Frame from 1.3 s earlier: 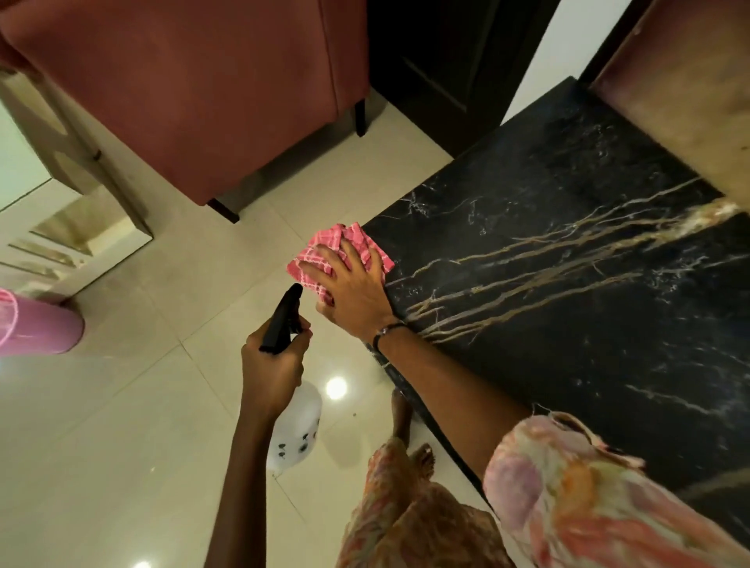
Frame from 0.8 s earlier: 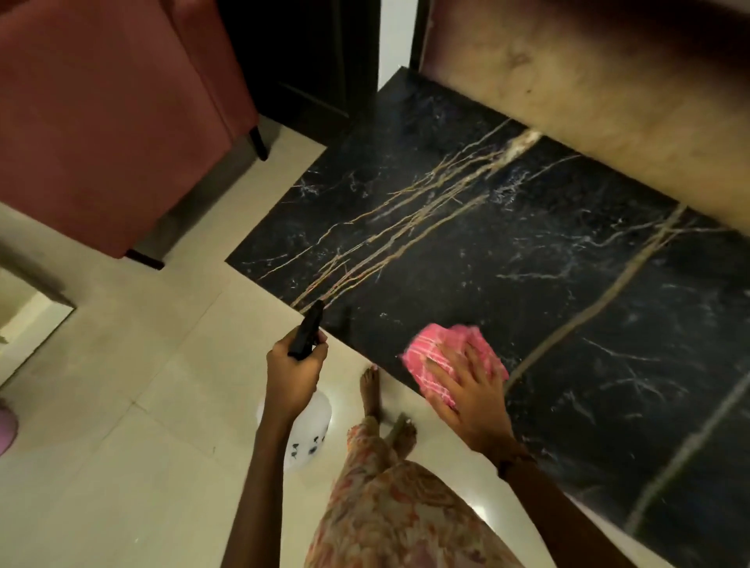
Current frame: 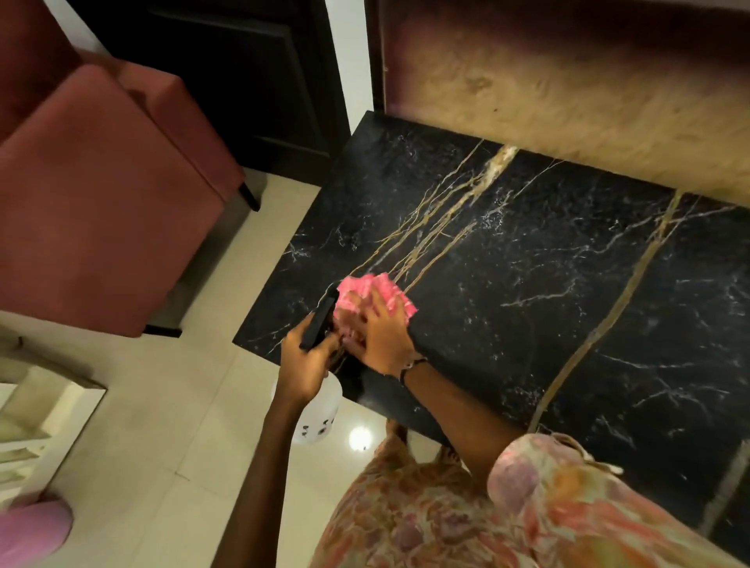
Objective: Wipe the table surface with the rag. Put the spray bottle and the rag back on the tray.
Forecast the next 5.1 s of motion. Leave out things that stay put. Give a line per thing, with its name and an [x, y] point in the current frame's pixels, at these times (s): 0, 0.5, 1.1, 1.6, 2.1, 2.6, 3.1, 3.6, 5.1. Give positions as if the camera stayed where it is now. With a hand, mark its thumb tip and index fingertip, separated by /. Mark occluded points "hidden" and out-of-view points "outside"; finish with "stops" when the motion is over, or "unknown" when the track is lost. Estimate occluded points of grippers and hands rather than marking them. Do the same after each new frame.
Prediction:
pink checkered rag: [373, 300] [445, 330] [380, 339] [389, 338] [414, 376] stops
white spray bottle with black nozzle: [314, 386] [319, 316] [311, 324] [311, 331] [420, 355] outside outside outside outside
left hand: [333, 338]/[339, 335] [338, 280]/[341, 270] [327, 295]/[313, 280] [327, 332]/[301, 319] [423, 338]/[395, 317] outside outside outside [547, 372]/[536, 351]
right hand: [345, 341]/[341, 307] [415, 356]/[424, 321] [367, 356]/[384, 316] [341, 350]/[351, 318] [409, 383]/[434, 321] [706, 478]/outside outside outside [574, 383]/[571, 372]

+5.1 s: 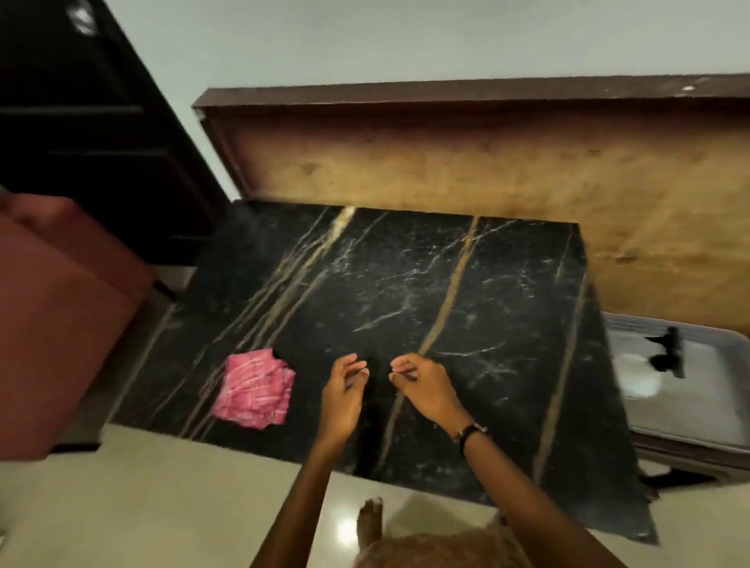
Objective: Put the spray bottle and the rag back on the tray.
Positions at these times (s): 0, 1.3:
pink checkered rag: [254, 389] [387, 338]
left hand: [364, 373]/[359, 359] [387, 334]/[386, 317]
right hand: [391, 377]/[391, 370] [403, 328]/[393, 330]

